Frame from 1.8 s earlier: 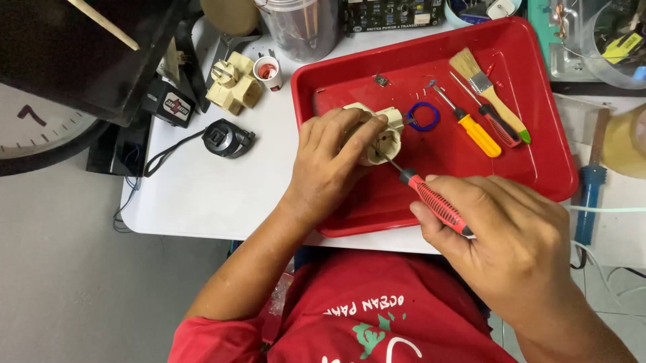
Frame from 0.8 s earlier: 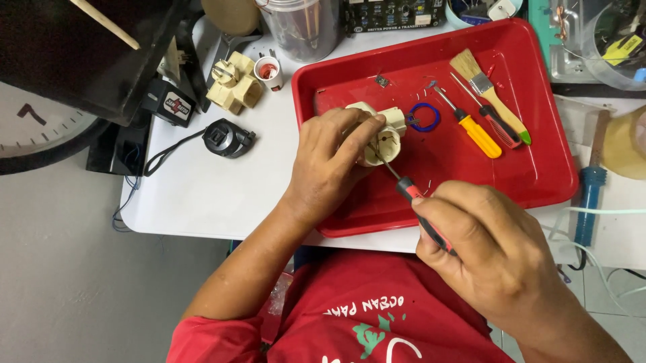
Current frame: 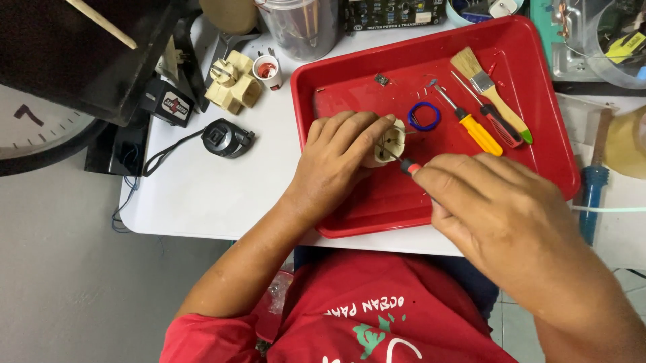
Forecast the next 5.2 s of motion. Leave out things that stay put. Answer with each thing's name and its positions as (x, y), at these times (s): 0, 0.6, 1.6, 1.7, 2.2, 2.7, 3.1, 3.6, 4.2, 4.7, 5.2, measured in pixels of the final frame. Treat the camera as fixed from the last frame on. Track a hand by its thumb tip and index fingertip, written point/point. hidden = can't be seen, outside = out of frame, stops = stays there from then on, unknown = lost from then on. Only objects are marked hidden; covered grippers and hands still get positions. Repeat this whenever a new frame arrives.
cream multi-socket adapter with orange switch: (385, 142) (386, 135) (364, 99) (359, 92) (358, 100) (367, 94) (380, 79) (360, 76) (367, 70) (372, 72) (376, 76)
large red and black screwdriver: (413, 169) (417, 154) (368, 78) (364, 75) (365, 78) (561, 67) (546, 72) (405, 115) (393, 108) (393, 108) hidden
left hand: (382, 150)/(388, 118) (374, 134)/(384, 113) (353, 108)/(365, 71) (362, 107)/(364, 71) (366, 117)/(361, 75) (374, 124)/(365, 67) (362, 48)/(378, 46) (352, 56)/(353, 48) (349, 65)/(341, 44) (359, 68)/(358, 51) (344, 69)/(361, 57)
right hand: (435, 195)/(414, 173) (417, 164)/(479, 183) (392, 110)/(389, 81) (386, 101)/(380, 73) (371, 103)/(402, 88) outside/(607, 103) (630, 29)/(570, 40) (397, 127)/(403, 102) (408, 109)/(429, 45) (404, 92)/(408, 40) (406, 97)/(412, 47)

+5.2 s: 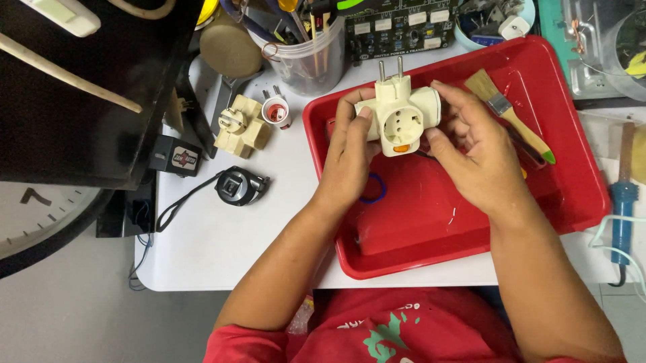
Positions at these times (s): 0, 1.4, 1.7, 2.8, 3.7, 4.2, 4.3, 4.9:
cream multi-socket adapter with orange switch: (398, 116) (425, 140) (430, 141) (435, 138) (441, 140) (451, 142) (451, 143) (446, 146)
left hand: (365, 113)/(379, 97) (405, 143)/(420, 106) (411, 148)/(418, 100) (401, 138)/(413, 99) (398, 160)/(427, 105) (416, 160)/(432, 108) (418, 162)/(436, 118) (417, 152)/(431, 123)
right hand: (430, 134)/(433, 84) (454, 133)/(429, 98) (463, 125)/(441, 107) (470, 127)/(456, 99) (478, 137)/(468, 101) (496, 137)/(480, 103) (495, 136)/(479, 104) (490, 136)/(470, 111)

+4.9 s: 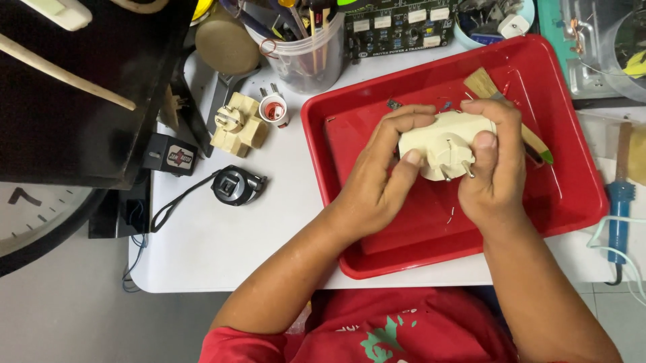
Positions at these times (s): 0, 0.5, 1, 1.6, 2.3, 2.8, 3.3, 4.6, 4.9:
cream multi-socket adapter with orange switch: (445, 144) (454, 150) (453, 167) (430, 149) (433, 152) (413, 157) (365, 103) (392, 112) (395, 118)
blue plastic ring: hidden hidden hidden (375, 202) (375, 202) (375, 202) (375, 202) (455, 168) (473, 156)
left hand: (416, 151)/(429, 121) (444, 189)/(434, 115) (452, 197)/(414, 160) (406, 133)/(416, 165) (417, 148)/(420, 147) (428, 175)/(419, 160) (352, 98)/(369, 130) (385, 134)/(374, 79) (390, 143)/(378, 84)
right hand: (490, 134)/(469, 109) (509, 123)/(469, 111) (500, 127)/(460, 132) (475, 123)/(448, 125) (478, 119)/(445, 128) (450, 123)/(429, 117) (388, 196)/(391, 176) (442, 179)/(446, 137) (475, 166)/(455, 119)

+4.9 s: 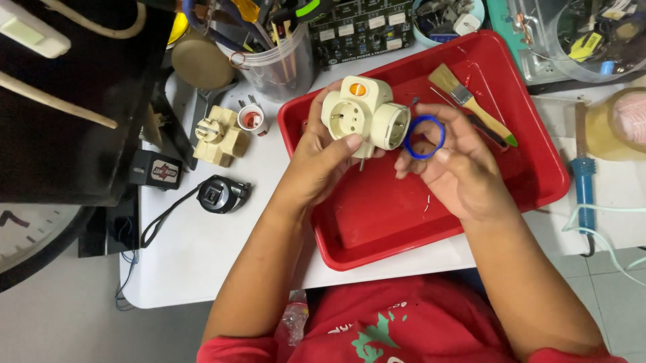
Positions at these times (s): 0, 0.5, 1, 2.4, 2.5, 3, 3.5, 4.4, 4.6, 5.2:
cream multi-socket adapter with orange switch: (363, 115) (362, 117) (362, 117) (365, 121) (364, 121) (366, 120) (375, 121) (384, 151) (379, 151) (363, 121)
blue plastic ring: (424, 137) (434, 137) (435, 136) (404, 135) (405, 135) (405, 131) (407, 121) (376, 131) (361, 134) (390, 134)
left hand: (360, 138)/(346, 86) (355, 138)/(355, 94) (357, 139)/(354, 90) (368, 146)/(351, 91) (371, 147)/(352, 91) (376, 150)/(351, 88) (361, 129)/(380, 109) (373, 135)/(408, 144) (366, 127)/(405, 136) (362, 128)/(341, 111)
right hand: (439, 151)/(419, 111) (453, 154)/(435, 109) (450, 157)/(431, 111) (404, 152)/(413, 111) (404, 155)/(413, 110) (403, 154)/(413, 110) (397, 147)/(411, 97) (384, 154)/(380, 118) (375, 159)/(371, 124) (390, 154)/(397, 103)

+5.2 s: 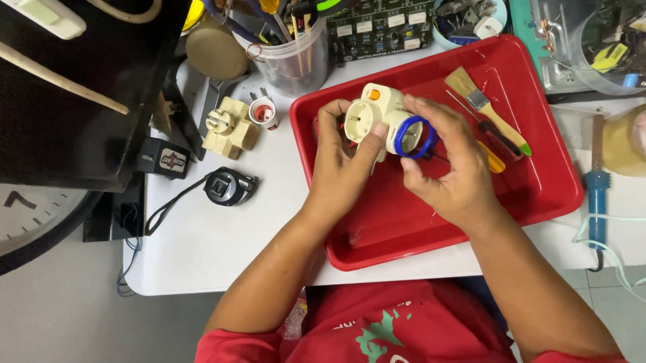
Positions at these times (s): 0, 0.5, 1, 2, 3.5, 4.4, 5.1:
cream multi-socket adapter with orange switch: (380, 121) (368, 125) (398, 128) (417, 138) (410, 136) (404, 134) (405, 142)
blue plastic ring: (414, 137) (411, 141) (441, 122) (468, 115) (449, 124) (426, 106) (417, 102)
left hand: (378, 128)/(357, 109) (396, 144)/(337, 82) (421, 168)/(355, 95) (435, 182)/(389, 100) (431, 176)/(383, 101) (374, 128)/(415, 129) (376, 134)/(411, 128)
right hand: (405, 156)/(417, 104) (405, 160)/(412, 111) (432, 155)/(442, 90) (500, 114)/(457, 84) (443, 147)/(438, 94) (408, 152)/(420, 91) (401, 192)/(415, 93)

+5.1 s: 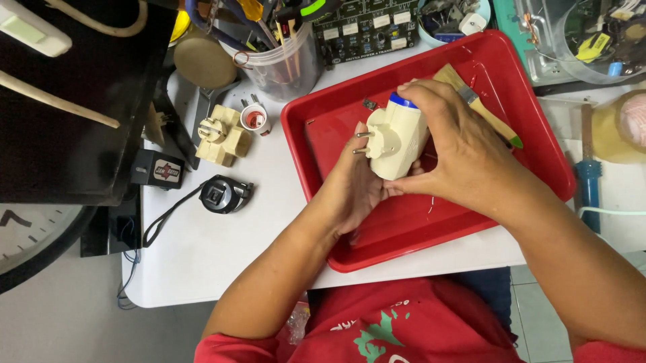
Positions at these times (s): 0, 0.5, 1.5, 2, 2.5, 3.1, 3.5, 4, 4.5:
cream multi-socket adapter with orange switch: (396, 140) (395, 138) (396, 156) (375, 159) (368, 161) (360, 164) (342, 137) (324, 121) (328, 120)
blue plastic ring: (405, 100) (401, 100) (399, 116) (378, 119) (367, 125) (360, 126) (320, 133) (322, 132) (307, 148)
left hand: (366, 133)/(401, 126) (367, 132)/(405, 129) (388, 150)/(381, 107) (365, 143)/(363, 114) (348, 138)/(354, 120) (325, 115)/(349, 103) (303, 103)/(324, 110) (281, 105)/(293, 90) (289, 102)/(326, 73)
right hand: (395, 190)/(402, 92) (394, 185)/(401, 91) (420, 130)/(405, 102) (405, 118)/(384, 111) (408, 118)/(376, 119) (351, 167)/(383, 98) (316, 161)/(362, 84) (320, 155)/(321, 101) (310, 169)/(347, 75)

